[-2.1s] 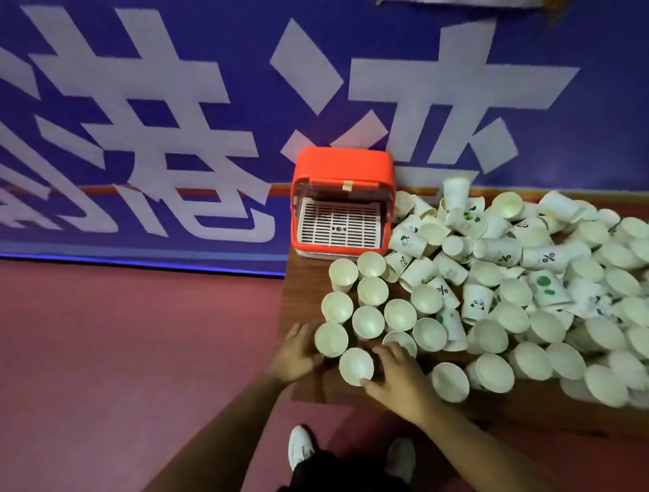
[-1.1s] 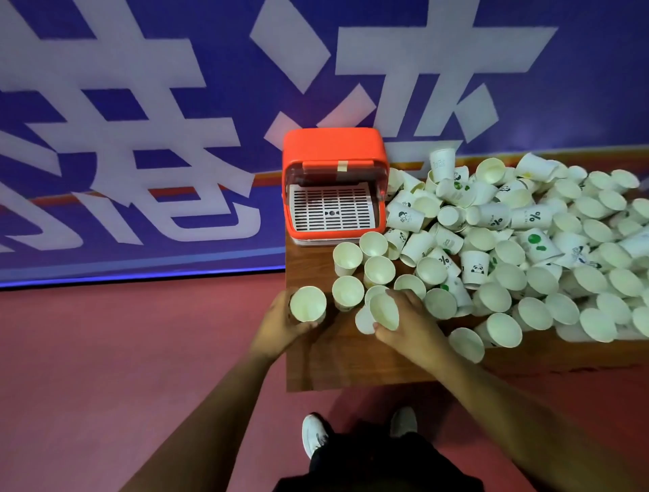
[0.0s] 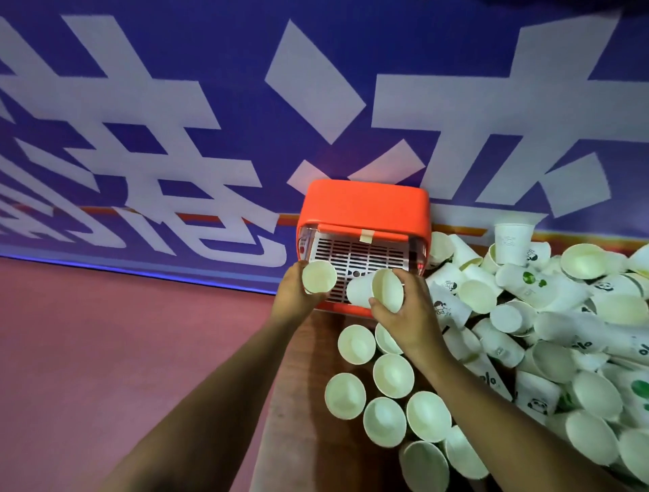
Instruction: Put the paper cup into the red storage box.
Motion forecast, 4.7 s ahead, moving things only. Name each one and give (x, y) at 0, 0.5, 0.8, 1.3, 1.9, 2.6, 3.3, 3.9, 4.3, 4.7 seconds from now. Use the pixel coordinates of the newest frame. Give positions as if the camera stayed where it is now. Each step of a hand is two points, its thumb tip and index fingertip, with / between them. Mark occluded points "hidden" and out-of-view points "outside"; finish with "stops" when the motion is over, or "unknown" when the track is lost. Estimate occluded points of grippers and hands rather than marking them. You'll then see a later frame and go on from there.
white paper cup: (376, 290) (353, 277) (329, 270) (317, 278) (321, 282) (321, 282) (321, 282) (321, 282) (321, 282) hidden
white paper cup: (345, 396) (345, 396) (345, 396) (345, 396) (345, 396) (348, 395) (320, 387) (305, 344) (304, 275) (318, 276)
white paper cup with green print: (384, 422) (384, 422) (384, 422) (384, 422) (384, 422) (382, 420) (375, 430) (382, 388) (376, 286) (366, 277)
left hand: (330, 294)/(311, 268) (324, 297)/(307, 261) (309, 268)/(309, 249) (306, 287)/(312, 263) (299, 299)/(300, 277) (347, 431)/(348, 371) (323, 416)/(317, 371) (313, 368)/(304, 328) (314, 294)/(299, 261) (325, 294)/(312, 260)
right hand: (371, 301)/(390, 272) (347, 287)/(368, 258) (318, 280)/(339, 252) (315, 290)/(328, 258) (337, 308)/(352, 281) (358, 449)/(398, 419) (353, 469)/(392, 427) (365, 398)/(396, 359) (362, 294)/(391, 266) (357, 284)/(384, 258)

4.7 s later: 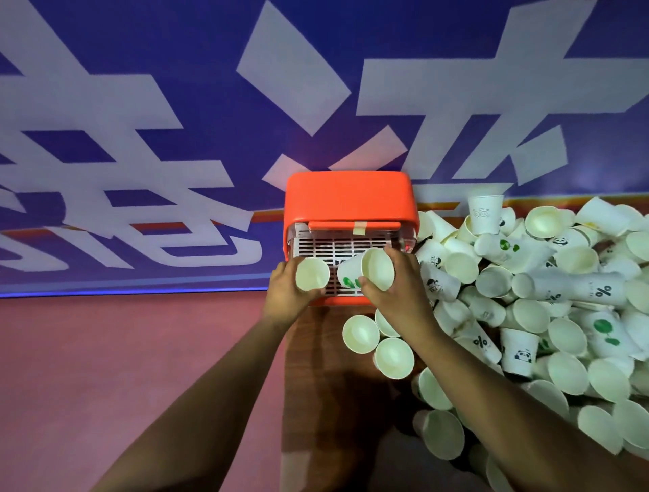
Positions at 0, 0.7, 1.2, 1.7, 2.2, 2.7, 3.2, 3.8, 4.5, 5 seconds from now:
white paper cup with green print: (367, 270) (313, 272) (311, 276) (312, 276) (312, 276) (312, 276) hidden hidden hidden hidden
white paper cup: (361, 334) (361, 334) (361, 334) (361, 334) (358, 332) (323, 320) (307, 268) (305, 275) hidden hidden
white paper cup with yellow star: (393, 358) (393, 358) (393, 358) (393, 358) (392, 357) (392, 331) (365, 288) (329, 266) (313, 265) (315, 275)
left hand: (324, 291)/(303, 259) (303, 278)/(299, 256) (302, 288)/(299, 257) (300, 308)/(299, 294) (345, 359)/(349, 332) (325, 334)/(319, 329) (318, 288)/(300, 251) (300, 289)/(292, 260) (303, 278)/(299, 247) (309, 288)/(305, 260)
right hand: (361, 280)/(382, 249) (305, 287)/(316, 252) (309, 289)/(319, 252) (366, 320)/(375, 295) (390, 389)/(397, 376) (396, 348)/(404, 344) (361, 295)/(379, 271) (326, 279)/(345, 247) (307, 283)/(318, 244) (311, 293)/(324, 254)

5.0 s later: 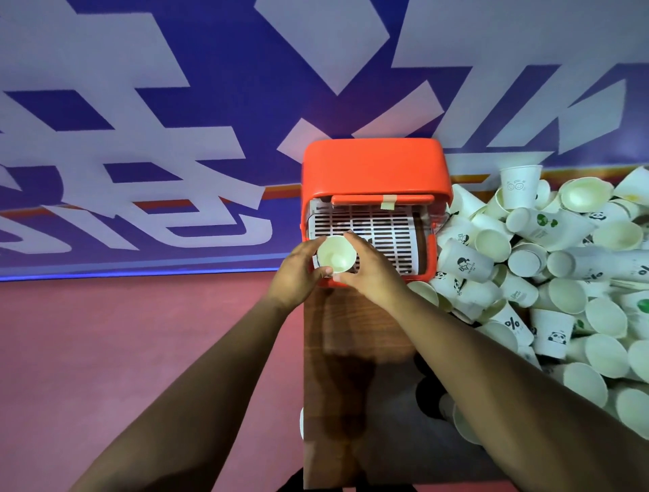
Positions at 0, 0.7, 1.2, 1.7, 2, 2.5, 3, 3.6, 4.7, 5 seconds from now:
white paper cup: (464, 422) (464, 422) (471, 416) (491, 433) (490, 441) (407, 343) (283, 280) (298, 257) (330, 250) (333, 253)
white paper cup with black print: (543, 455) (543, 455) (543, 455) (536, 453) (537, 457) (497, 356) (363, 249) (331, 253) hidden hidden
left hand: (330, 269)/(325, 238) (438, 412)/(438, 386) (475, 453)/(462, 396) (510, 456)/(483, 411) (517, 464)/(478, 414) (420, 352)/(400, 311) (295, 291)/(268, 262) (307, 270)/(282, 246) (331, 268)/(315, 235) (330, 274)/(304, 238)
right hand: (334, 274)/(347, 231) (500, 435)/(517, 414) (495, 441)/(495, 446) (546, 485)/(563, 475) (554, 487)/outside (534, 372)/(535, 370) (352, 274)/(387, 229) (329, 274)/(337, 232) (340, 264)/(343, 236) (355, 270)/(364, 242)

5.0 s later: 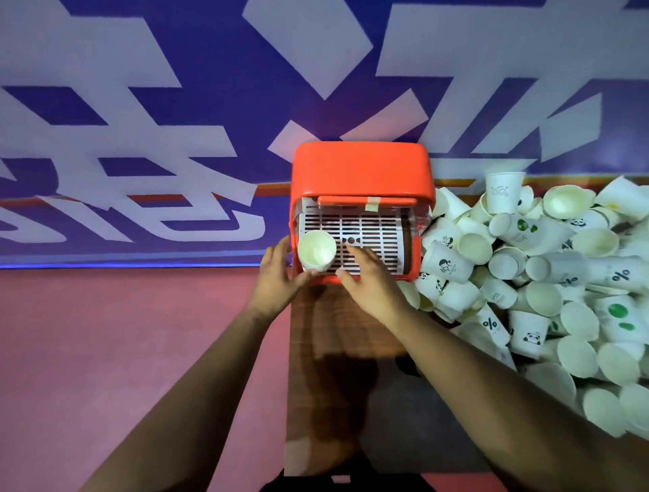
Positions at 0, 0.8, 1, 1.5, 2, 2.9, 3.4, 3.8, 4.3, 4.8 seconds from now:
white paper cup: hidden (448, 372) (448, 370) (402, 328) (314, 244) hidden hidden hidden hidden hidden
white paper cup: hidden (480, 389) (472, 385) (466, 354) (397, 273) (323, 245) stops
white paper cup with green print: (475, 342) (475, 342) (475, 342) hidden hidden hidden hidden hidden (465, 340) (465, 329)
left hand: (316, 272)/(292, 236) (450, 400)/(432, 334) (452, 397)/(442, 343) (410, 349)/(393, 309) (333, 255)/(302, 229) (307, 249)/(300, 222) (309, 263)/(301, 239) (323, 293)/(320, 285) (409, 320)/(386, 284) (414, 324)/(397, 290)
right hand: (339, 268)/(350, 242) (468, 415)/(495, 390) (455, 427)/(485, 382) (464, 375)/(484, 330) (394, 290)/(411, 249) (316, 267)/(325, 225) (315, 275)/(330, 226) (430, 315)/(441, 286) (447, 360)/(467, 339) (465, 351)/(468, 347)

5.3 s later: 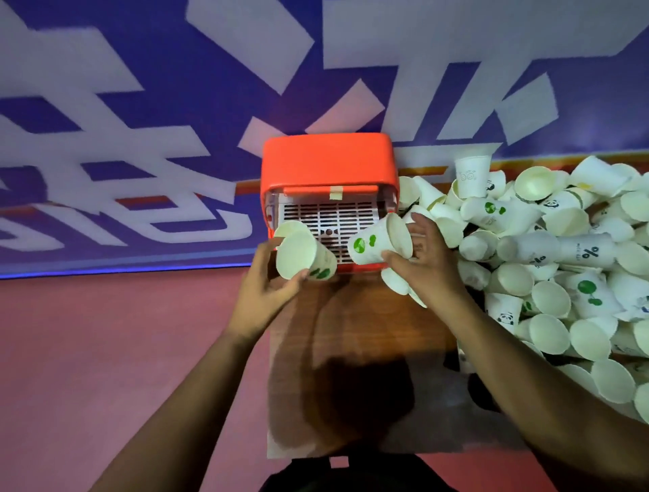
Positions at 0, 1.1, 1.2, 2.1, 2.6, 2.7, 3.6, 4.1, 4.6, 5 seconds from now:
white paper cup with green print: (305, 258) (281, 245) hidden hidden hidden hidden hidden hidden hidden hidden
white paper cup with green print: (380, 240) (300, 226) (296, 234) stops
white paper cup with green print: hidden hidden hidden hidden (476, 351) (476, 351) (467, 352) (412, 328) (372, 325) (326, 310)
white paper cup with panda print: hidden hidden hidden hidden hidden hidden (524, 367) (467, 366) (416, 354) (367, 324)
left hand: (307, 273)/(289, 247) (264, 233)/(266, 218) (267, 231)/(267, 215) (287, 289)/(282, 284) (412, 322)/(403, 315) (432, 326)/(422, 322) (466, 337)/(450, 338) (400, 316)/(399, 314) (359, 332)/(357, 330) (335, 319)/(322, 266)
right hand: (381, 253)/(405, 215) (292, 247)/(312, 206) (286, 255)/(303, 212) (356, 268)/(367, 242) (488, 330)/(503, 317) (489, 338)/(501, 329) (501, 388)/(521, 364) (457, 370)/(472, 348) (420, 359)/(429, 360) (363, 310)/(370, 306)

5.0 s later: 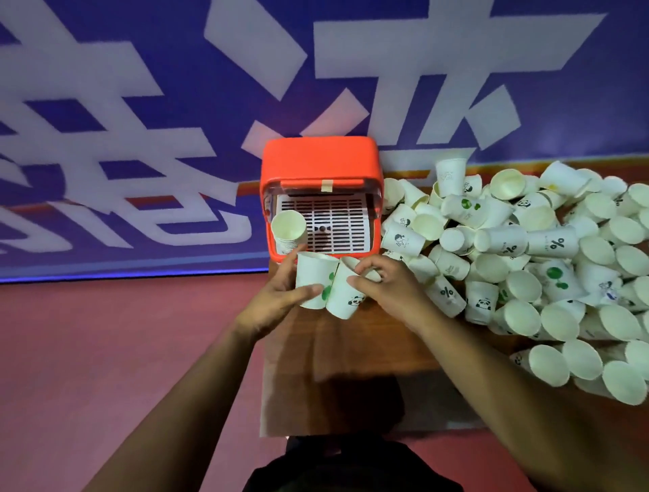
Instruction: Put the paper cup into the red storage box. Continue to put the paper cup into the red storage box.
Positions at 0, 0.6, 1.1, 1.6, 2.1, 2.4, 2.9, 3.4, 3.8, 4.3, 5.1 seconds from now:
white paper cup with green print: (315, 280) (279, 213) (288, 222) (288, 240) hidden hidden hidden hidden hidden hidden hidden
white paper cup with panda print: (350, 288) (335, 219) (317, 199) (288, 213) (290, 229) (294, 226) (290, 205) stops
white paper cup: (500, 389) (500, 389) (500, 389) (500, 389) (500, 389) (500, 389) (500, 389) (500, 389) (500, 389) (500, 389) (484, 387)
left hand: (323, 289)/(313, 245) (292, 231)/(269, 202) (294, 237)/(278, 207) (283, 246)/(274, 221) (280, 253)/(278, 231) (288, 247)/(281, 229) (288, 220)/(280, 211) (286, 220)/(285, 198) (286, 238)/(285, 228) (401, 304)/(396, 303) (517, 407)/(494, 377)
right hand: (348, 279)/(354, 276) (336, 217)/(351, 197) (312, 206)/(333, 181) (283, 229)/(296, 195) (289, 247)/(303, 207) (291, 249)/(303, 227) (291, 224)/(300, 207) (291, 211)/(301, 209) (330, 235)/(335, 222) (488, 323)/(502, 304) (530, 394)/(514, 387)

